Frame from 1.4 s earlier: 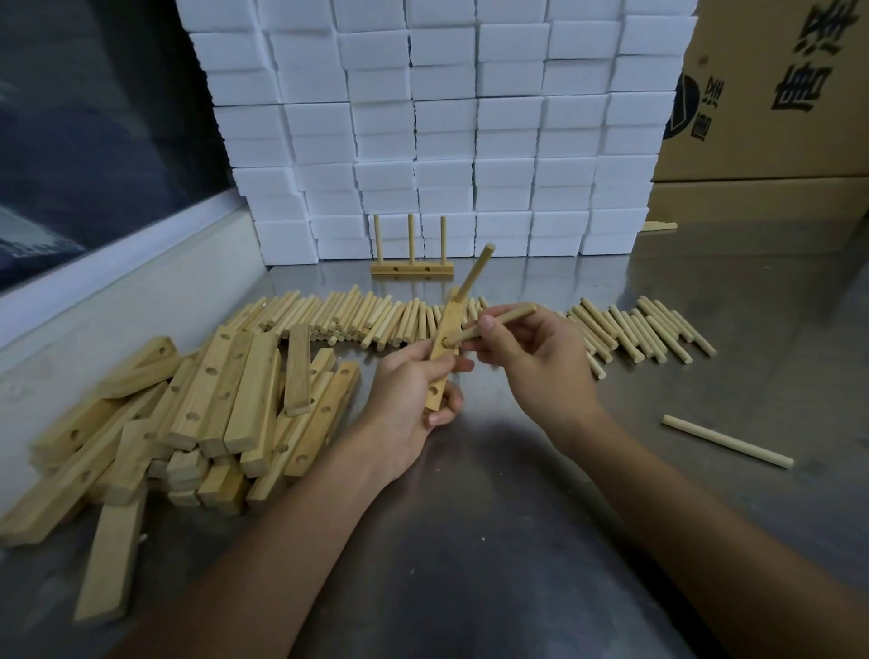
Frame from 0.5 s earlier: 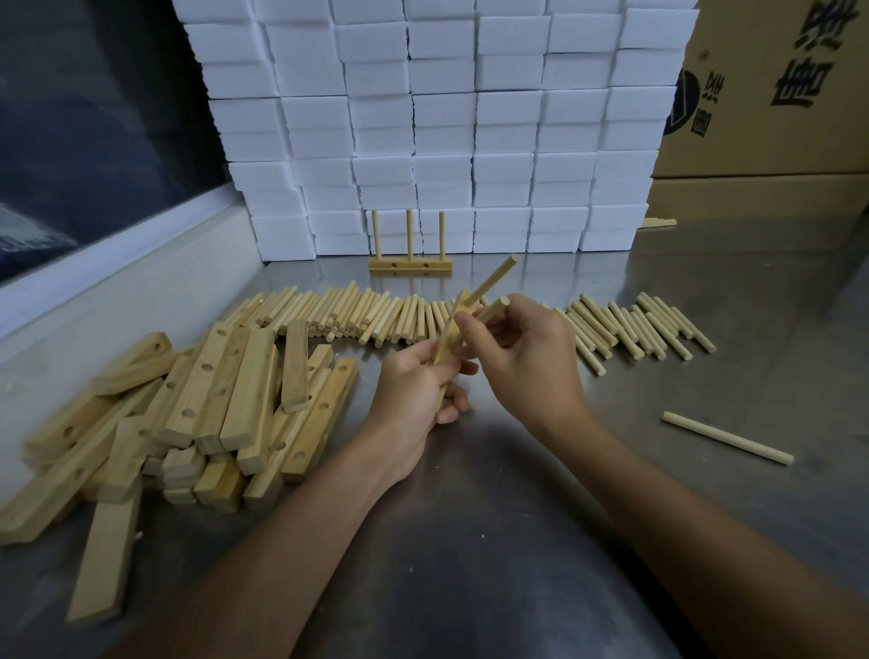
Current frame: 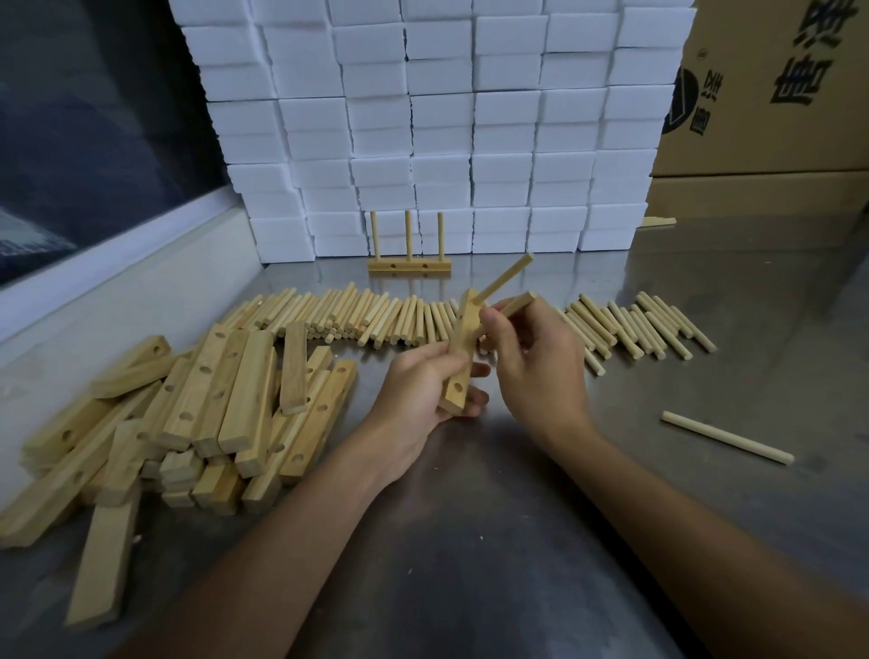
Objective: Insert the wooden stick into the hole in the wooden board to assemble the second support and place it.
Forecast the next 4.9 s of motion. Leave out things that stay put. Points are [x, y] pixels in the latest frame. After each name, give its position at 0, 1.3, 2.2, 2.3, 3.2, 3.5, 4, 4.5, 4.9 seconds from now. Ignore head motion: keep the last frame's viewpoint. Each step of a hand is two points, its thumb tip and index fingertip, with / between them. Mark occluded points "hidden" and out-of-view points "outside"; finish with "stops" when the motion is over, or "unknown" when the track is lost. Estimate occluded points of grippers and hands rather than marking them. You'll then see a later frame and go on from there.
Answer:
wooden board with holes: [462, 351] [433, 343] [381, 345] [380, 345] [384, 347] [383, 349] [386, 348] [388, 346] [393, 344]
round wooden stick: [504, 279] [435, 260] [345, 269] [345, 270] [349, 276] [349, 277] [359, 276] [363, 276] [374, 271]
round wooden stick: [506, 311] [442, 292] [386, 302] [386, 303] [389, 302] [389, 304] [400, 306] [403, 311] [413, 308]
round wooden stick: hidden hidden [495, 331] [491, 331] [462, 368] [463, 374] [465, 361] [442, 350] [454, 346]
left hand: [462, 353]/[483, 350] [433, 346]/[452, 346] [408, 343]/[427, 347] [409, 343]/[423, 344] [412, 340]/[426, 337] [413, 341]/[430, 340] [419, 347]/[433, 349] [422, 348]/[440, 345] [430, 350]/[451, 346]
right hand: [488, 309]/[490, 320] [552, 340]/[549, 326] [500, 326]/[486, 302] [494, 329]/[478, 297] [448, 370]/[429, 352] [450, 379]/[429, 357] [451, 366]/[436, 356] [424, 351]/[438, 363] [431, 343]/[449, 365]

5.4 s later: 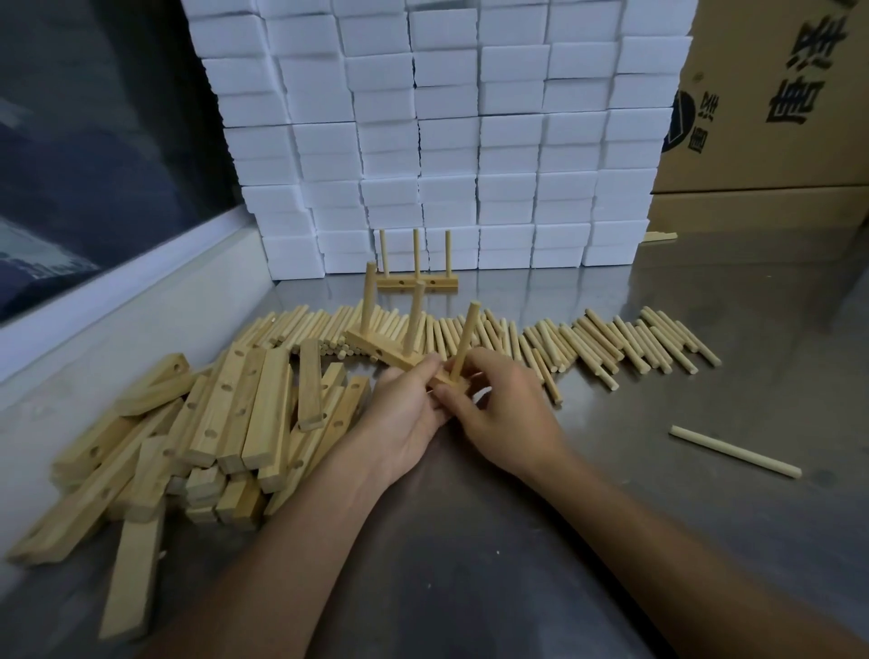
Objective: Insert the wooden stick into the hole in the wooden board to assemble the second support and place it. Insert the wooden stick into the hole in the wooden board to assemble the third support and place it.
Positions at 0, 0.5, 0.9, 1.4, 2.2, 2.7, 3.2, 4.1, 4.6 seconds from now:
wooden board with holes: [403, 360] [467, 319] [422, 281] [414, 286] [411, 279] stops
round wooden stick: [368, 299] [433, 261] [389, 242] [383, 252] stops
round wooden stick: [414, 318] [479, 276] [427, 242] [415, 253] stops
round wooden stick: [464, 341] [530, 293] [468, 243] [447, 254] stops
wooden board with holes: [337, 425] [337, 425] [337, 425] [337, 425] [337, 425] [337, 425] [337, 425] [412, 364] [462, 381]
left hand: [438, 354]/[447, 359] [416, 354]/[422, 346] [439, 374]/[440, 379] [439, 368]/[438, 366] [439, 369]/[437, 366] [438, 373]/[437, 371] [402, 381]/[388, 367] [425, 356]/[413, 331] [483, 379]/[464, 349]
right hand: [436, 386]/[447, 381] [504, 331]/[505, 323] [459, 277]/[462, 277] [445, 286]/[452, 287] [447, 276]/[450, 276] [455, 267]/[458, 274] [490, 292]/[486, 297] [502, 346]/[499, 348] [471, 342]/[463, 362]

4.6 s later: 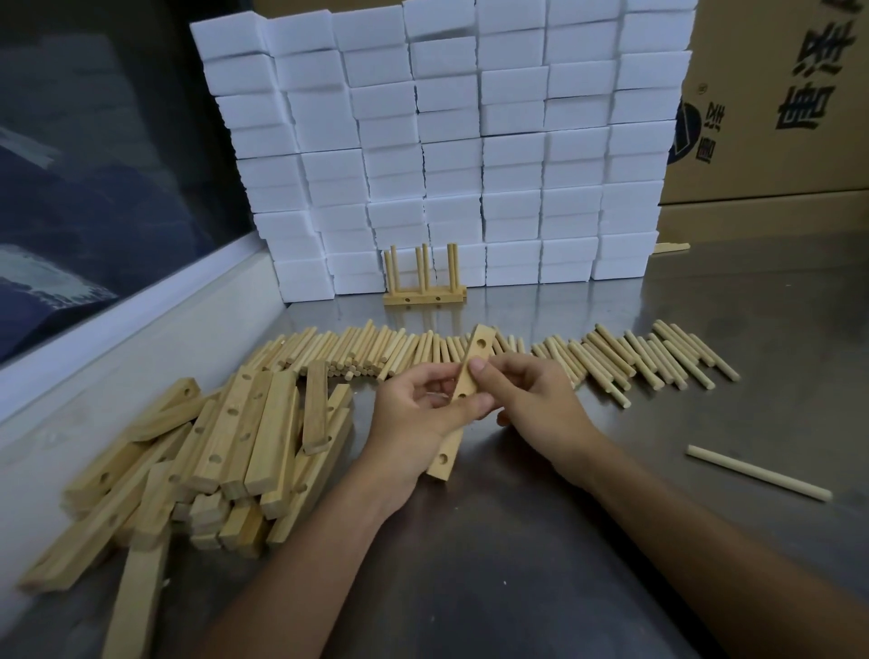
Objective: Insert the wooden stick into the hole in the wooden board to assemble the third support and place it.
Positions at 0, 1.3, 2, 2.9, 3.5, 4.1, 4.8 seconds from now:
wooden board with holes: [462, 402] [429, 416] [429, 414] [424, 376] [441, 380] [447, 416] [424, 398]
round wooden stick: hidden hidden [539, 371] [477, 370] [496, 368] [480, 332] [434, 318]
left hand: [487, 398]/[468, 368] [448, 374]/[452, 379] [443, 368]/[453, 374] [446, 353]/[461, 371] [459, 376]/[460, 338] [452, 381]/[477, 384] [427, 398]/[440, 381]
right hand: [475, 361]/[467, 382] [542, 378]/[551, 389] [543, 369]/[557, 383] [470, 370]/[468, 359] [480, 361]/[480, 364] [487, 351]/[486, 337] [525, 381]/[538, 367]

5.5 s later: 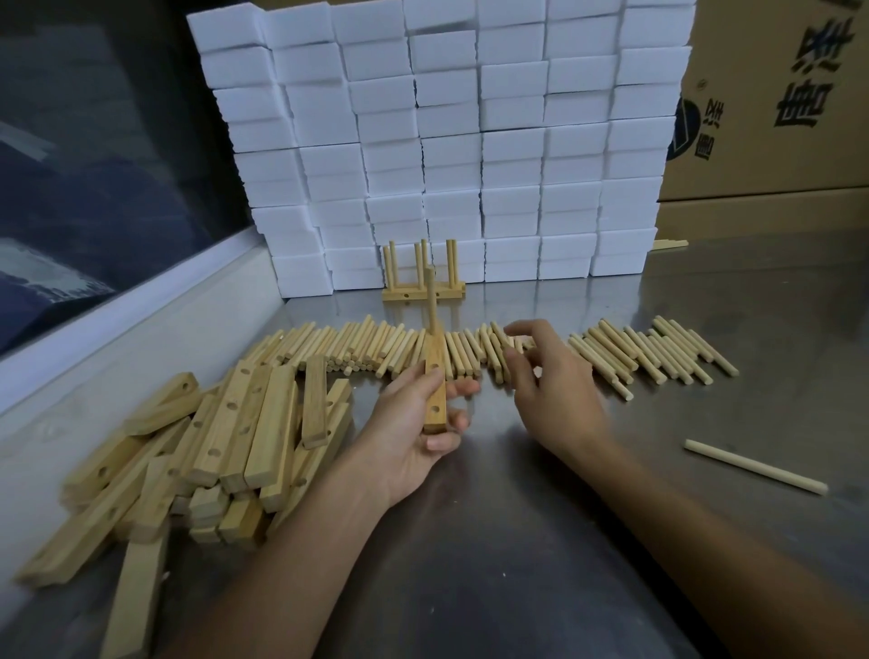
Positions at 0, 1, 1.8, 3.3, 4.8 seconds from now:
wooden board with holes: [436, 383] [456, 387] [458, 390] [416, 378] [420, 383]
round wooden stick: [433, 300] [467, 307] [470, 305] [415, 300] [415, 304]
round wooden stick: [523, 356] [488, 346] [467, 340] [419, 329] [418, 335]
round wooden stick: hidden hidden hidden [481, 375] [456, 372]
left hand: [441, 372]/[454, 364] [462, 386]/[477, 388] [467, 386]/[479, 393] [399, 366]/[425, 371] [411, 372]/[449, 369]
right hand: [510, 346]/[505, 335] [497, 329]/[501, 326] [466, 320]/[466, 318] [462, 384]/[472, 369] [456, 360]/[450, 368]

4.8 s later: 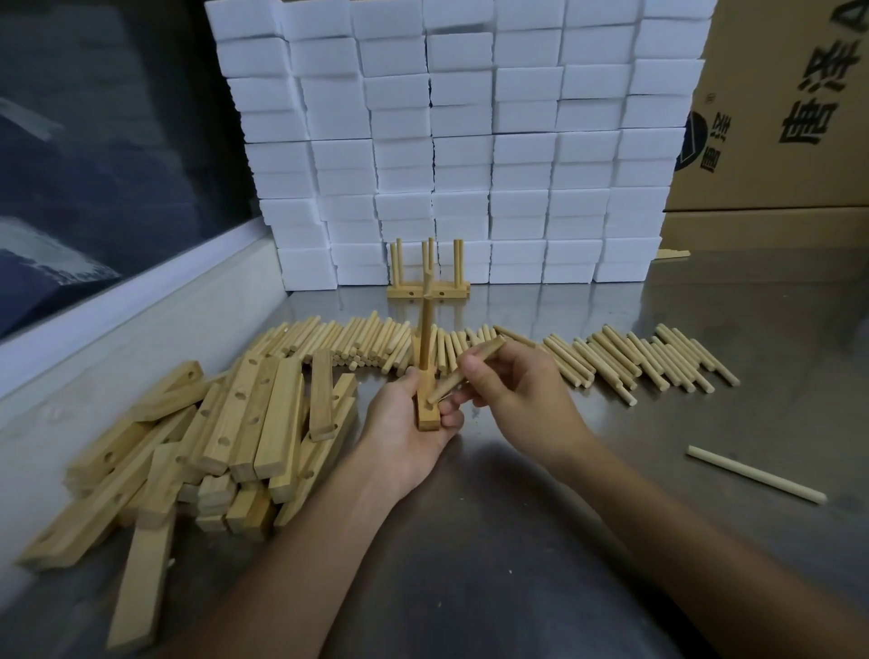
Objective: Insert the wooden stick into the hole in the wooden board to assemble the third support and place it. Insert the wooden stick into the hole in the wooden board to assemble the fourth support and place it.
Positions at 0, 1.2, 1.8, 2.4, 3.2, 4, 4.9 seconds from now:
wooden board with holes: [426, 380] [424, 380] [423, 372] [434, 309] [423, 294] [430, 292] [430, 292]
round wooden stick: [425, 302] [429, 305] [381, 314] [397, 268] stops
round wooden stick: [426, 333] [435, 335] [431, 323] [439, 268] [429, 262] stops
round wooden stick: [466, 371] [442, 380] [483, 334] [483, 271] [458, 263] stops
left hand: [418, 370]/[455, 368] [414, 370]/[453, 374] [429, 368]/[453, 366] [435, 389]/[438, 393] [440, 380]/[439, 382] [437, 383]/[437, 388] [396, 394]/[377, 360]
right hand: [466, 358]/[459, 367] [417, 389]/[434, 398] [461, 374]/[472, 372] [473, 304]/[472, 306] [454, 290]/[463, 292] [473, 284]/[476, 300] [532, 347]/[533, 361]

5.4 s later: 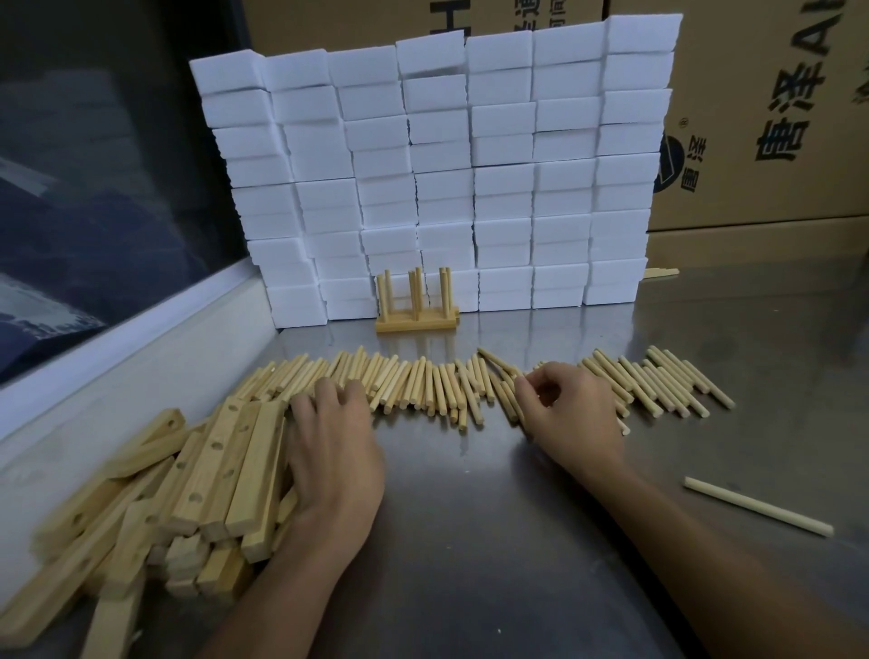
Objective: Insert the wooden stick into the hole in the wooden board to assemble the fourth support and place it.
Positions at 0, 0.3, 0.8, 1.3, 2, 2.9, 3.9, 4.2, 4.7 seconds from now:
wooden board with holes: [315, 428] [336, 404] [443, 385] [453, 402] [402, 415] [405, 416] [417, 401] [416, 401] [423, 403]
left hand: [351, 424]/[357, 381] [356, 433]/[368, 389] [429, 404]/[449, 396] [450, 414]/[442, 386] [402, 390]/[421, 402] [409, 389]/[423, 400] [436, 382]/[451, 392] [433, 387]/[438, 408] [438, 394]/[437, 410]
right hand: [518, 380]/[517, 390] [510, 383]/[510, 393] [448, 388]/[436, 390] [452, 392]/[450, 386] [499, 391]/[500, 383] [518, 405]/[517, 399] [471, 382]/[474, 405] [465, 390]/[474, 414] [472, 395]/[482, 414]

